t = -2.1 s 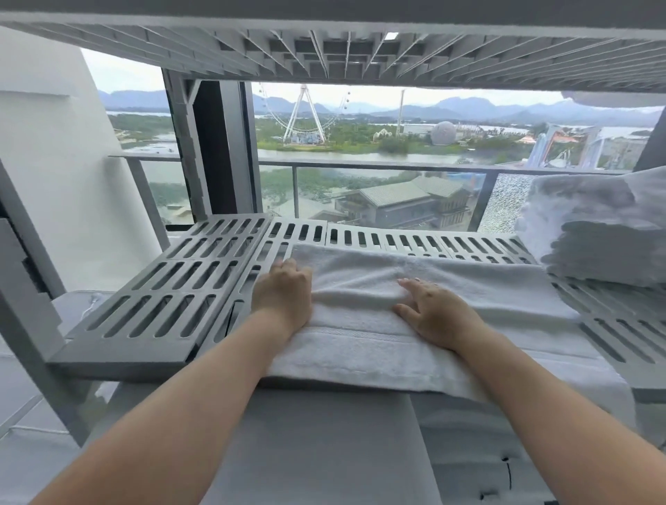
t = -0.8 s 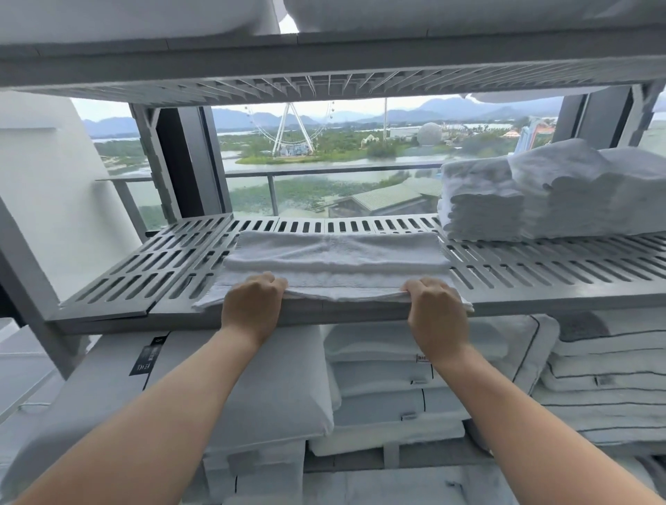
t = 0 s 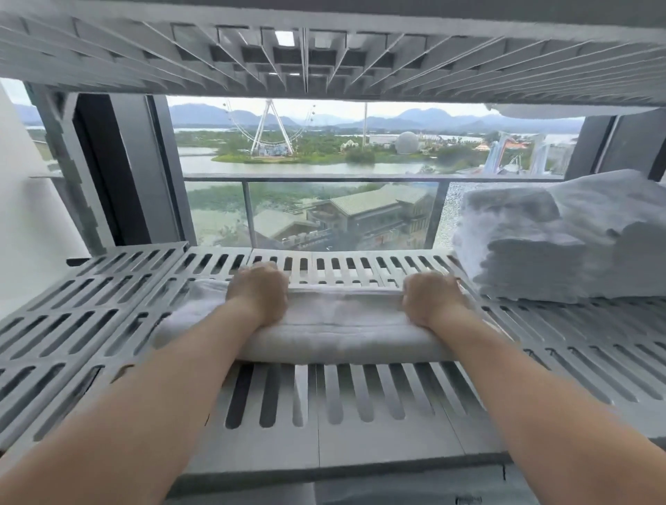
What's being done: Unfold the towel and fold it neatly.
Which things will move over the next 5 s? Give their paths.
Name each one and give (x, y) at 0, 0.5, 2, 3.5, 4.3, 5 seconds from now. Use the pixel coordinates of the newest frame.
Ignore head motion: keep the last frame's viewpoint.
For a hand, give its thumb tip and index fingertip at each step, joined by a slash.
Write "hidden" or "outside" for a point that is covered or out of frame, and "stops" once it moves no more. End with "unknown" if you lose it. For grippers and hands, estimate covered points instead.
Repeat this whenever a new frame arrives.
white towel: (333, 324) (331, 324) (338, 323) (236, 323) (262, 310) (272, 330)
left hand: (275, 285)/(278, 293) (298, 283)/(312, 277) (391, 304)/(366, 278) (163, 255)/(204, 275) (236, 280)/(226, 294) (242, 328)/(210, 340)
right hand: (414, 291)/(411, 294) (411, 297)/(408, 282) (431, 299)/(434, 301) (210, 282)/(205, 288) (178, 328)/(185, 341) (298, 337)/(311, 370)

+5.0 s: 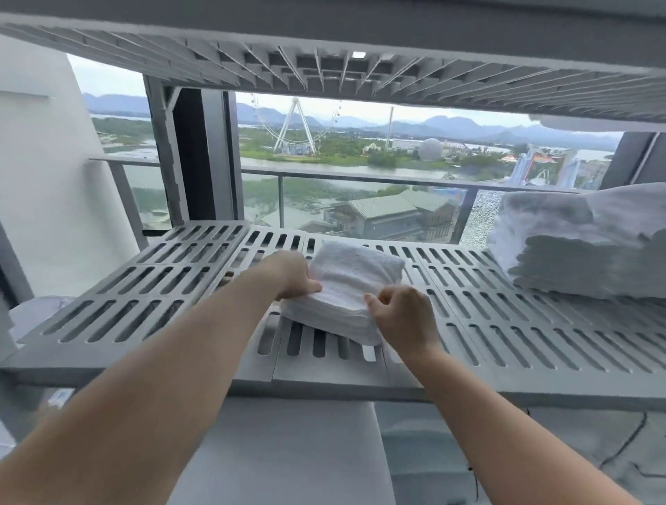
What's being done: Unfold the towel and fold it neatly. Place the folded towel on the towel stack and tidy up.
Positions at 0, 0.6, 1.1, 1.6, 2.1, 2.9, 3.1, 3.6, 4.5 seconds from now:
white towel: (346, 288) (365, 300) (369, 292) (477, 282) outside outside outside outside outside
left hand: (319, 286)/(292, 294) (327, 312)/(332, 292) (349, 317)/(356, 281) (450, 306)/(460, 268) (660, 305)/outside outside outside outside outside
right hand: (368, 295)/(380, 320) (409, 325)/(405, 294) (402, 321)/(401, 284) (514, 320)/(514, 277) outside outside outside outside outside

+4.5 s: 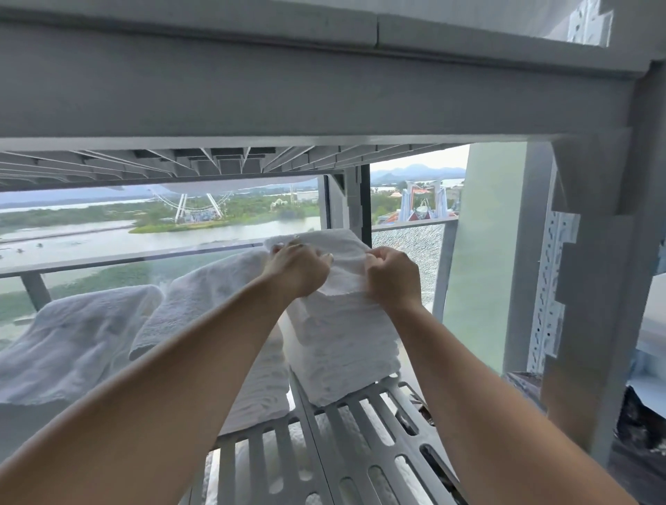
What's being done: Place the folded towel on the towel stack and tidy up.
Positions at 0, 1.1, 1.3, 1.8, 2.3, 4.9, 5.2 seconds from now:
left hand: (326, 252)/(319, 256) (310, 260)/(294, 250) (309, 276)/(290, 263) (299, 287)/(288, 269) (319, 239)/(316, 228) (166, 305)/(179, 314) (171, 303)/(205, 334)
right hand: (372, 259)/(365, 258) (387, 271)/(382, 288) (399, 273)/(381, 287) (391, 280)/(373, 292) (363, 297)/(386, 266) (220, 364)/(208, 320) (186, 384)/(203, 322)

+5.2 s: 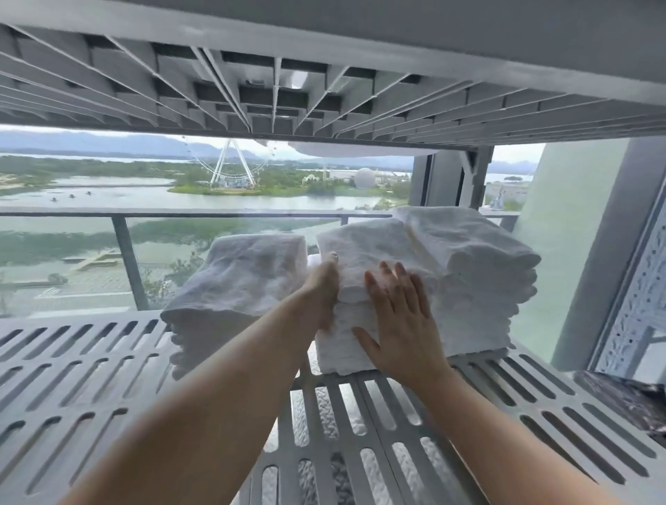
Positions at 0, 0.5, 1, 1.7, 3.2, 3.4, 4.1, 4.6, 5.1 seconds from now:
left hand: (339, 251)/(357, 282) (342, 253)/(362, 278) (351, 256)/(362, 280) (402, 239)/(396, 229) (200, 262)/(189, 254) (194, 271)/(188, 269) (230, 280)/(251, 301) (287, 254)/(295, 239) (298, 263)/(300, 258)
right hand: (356, 321)/(375, 271) (353, 318)/(368, 272) (357, 312)/(370, 272) (374, 327)/(378, 280) (283, 330)/(291, 286) (209, 352)/(227, 290) (249, 360)/(259, 299) (245, 340)/(260, 298) (244, 331)/(271, 290)

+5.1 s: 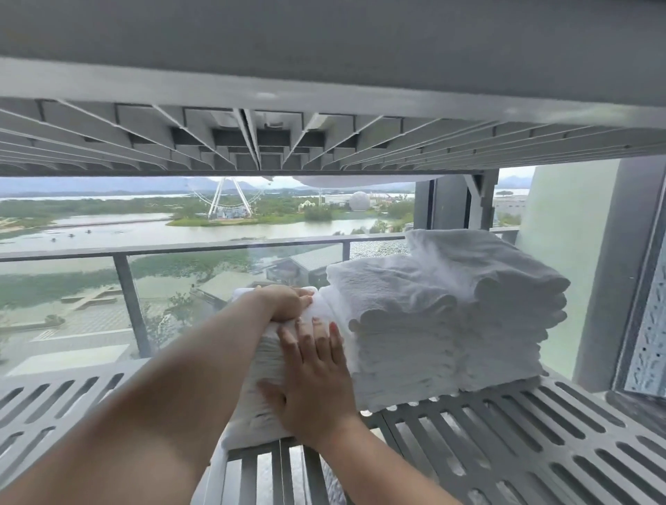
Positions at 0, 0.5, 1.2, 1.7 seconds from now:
left hand: (311, 297)/(312, 291) (292, 291)/(291, 288) (273, 321)/(272, 311) (243, 403)/(238, 345)
right hand: (263, 379)/(289, 330) (261, 389)/(286, 337) (273, 394)/(289, 340) (289, 408)/(286, 349)

